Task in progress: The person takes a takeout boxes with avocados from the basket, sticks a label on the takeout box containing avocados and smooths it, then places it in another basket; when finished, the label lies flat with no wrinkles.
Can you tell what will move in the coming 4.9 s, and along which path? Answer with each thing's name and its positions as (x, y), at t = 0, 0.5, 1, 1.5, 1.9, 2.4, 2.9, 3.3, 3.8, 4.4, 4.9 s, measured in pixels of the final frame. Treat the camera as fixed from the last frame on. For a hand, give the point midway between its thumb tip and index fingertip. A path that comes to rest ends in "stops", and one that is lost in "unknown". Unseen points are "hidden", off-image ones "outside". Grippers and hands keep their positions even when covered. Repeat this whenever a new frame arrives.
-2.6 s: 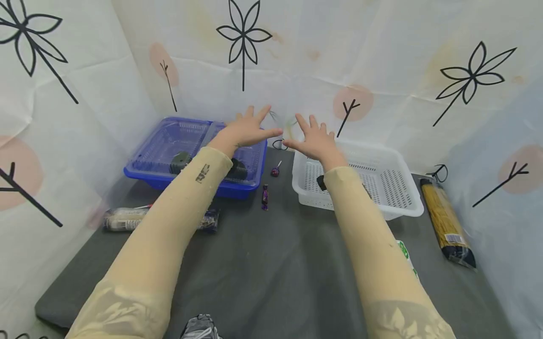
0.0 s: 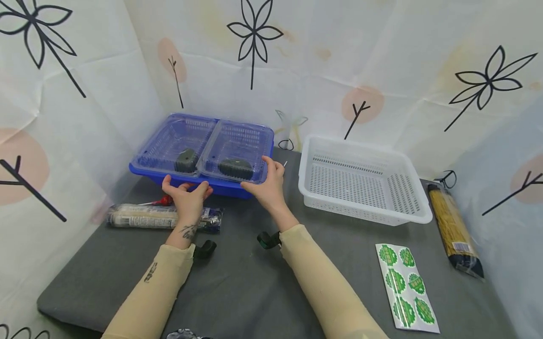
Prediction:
clear takeout box with avocado: (238, 152) (239, 151) (239, 152) (239, 151) (239, 150) (239, 150) (239, 149) (238, 148) (239, 144) (260, 163) (274, 200)
right hand: (247, 168) (248, 168) (245, 171) (246, 168) (246, 169) (248, 170) (247, 164) (249, 168) (255, 165) (282, 190) (298, 239)

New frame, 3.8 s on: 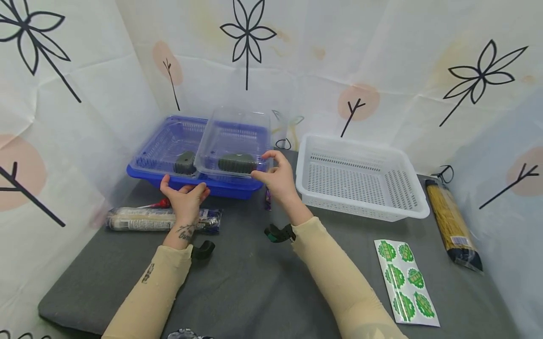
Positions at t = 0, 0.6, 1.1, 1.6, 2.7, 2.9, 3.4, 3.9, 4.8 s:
clear takeout box with avocado: (235, 144) (257, 169) (272, 217) (287, 267) (300, 261) stops
left hand: (182, 178) (183, 177) (183, 177) (183, 177) (252, 236) (257, 244) (260, 244) (248, 241) (245, 241)
right hand: (252, 165) (279, 189) (297, 237) (312, 289) (322, 273) (324, 267) (332, 260) (410, 283) (421, 283)

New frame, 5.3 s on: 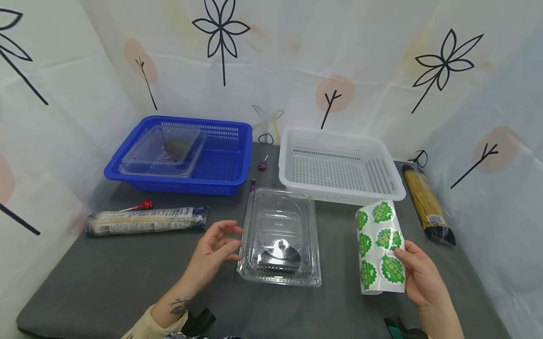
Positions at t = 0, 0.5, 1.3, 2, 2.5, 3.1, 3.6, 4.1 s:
sheet of green stickers: (357, 249) (290, 217) (256, 206) (200, 234) (206, 269) (203, 273) stops
round green label: hidden hidden hidden (302, 228) (308, 228) (300, 218) (282, 219) (283, 209)
left hand: (234, 234) (266, 229) (261, 224) (193, 244) (195, 275) (200, 236) (259, 227) (270, 226)

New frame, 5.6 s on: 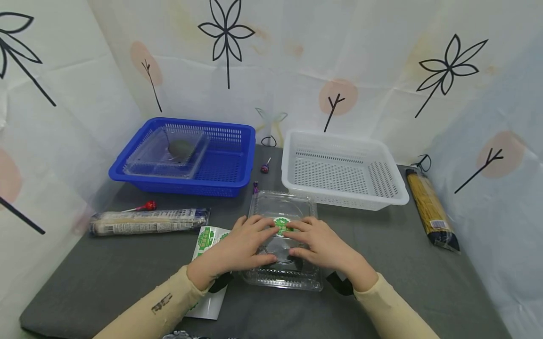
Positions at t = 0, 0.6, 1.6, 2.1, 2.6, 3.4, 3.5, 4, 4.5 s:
clear takeout box with avocado: (282, 241) (282, 241) (282, 241) (282, 240) (282, 242) (294, 244) (299, 237) (332, 186) (355, 165)
round green label: (282, 225) (282, 225) (282, 225) (282, 225) (283, 227) (297, 221) (302, 215) (332, 168) (353, 148)
left hand: (274, 245) (265, 242) (253, 239) (253, 238) (253, 240) (259, 229) (263, 222) (297, 175) (328, 152)
right hand: (281, 245) (353, 198) (395, 191) (390, 192) stops

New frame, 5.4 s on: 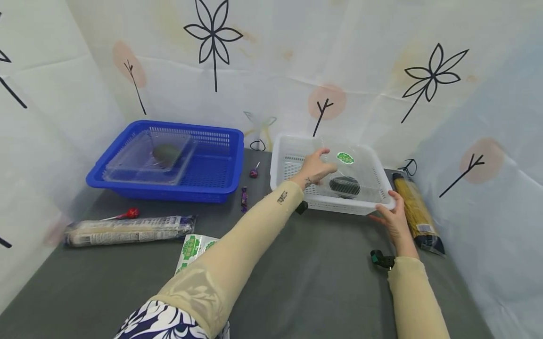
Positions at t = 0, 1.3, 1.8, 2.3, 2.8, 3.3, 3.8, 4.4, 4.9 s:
left hand: (329, 158) (338, 162) (339, 164) (232, 206) (145, 198) (128, 188) stops
right hand: (379, 197) (380, 196) (381, 197) (380, 197) (381, 198) (384, 196) (364, 168) (230, 141) (179, 145)

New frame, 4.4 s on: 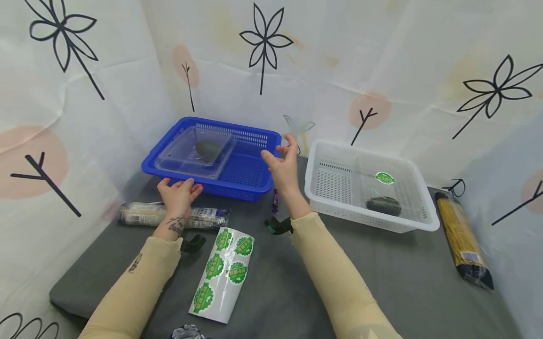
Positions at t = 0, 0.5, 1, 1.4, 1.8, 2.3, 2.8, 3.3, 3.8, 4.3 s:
clear takeout box with avocado: (196, 153) (196, 153) (196, 153) (195, 153) (202, 154) (212, 151) (226, 147) (266, 169) (293, 223) (303, 261)
right hand: (271, 142) (223, 141) (203, 147) (206, 150) (217, 149) (226, 147) (250, 142) (295, 177) (326, 239) (335, 279)

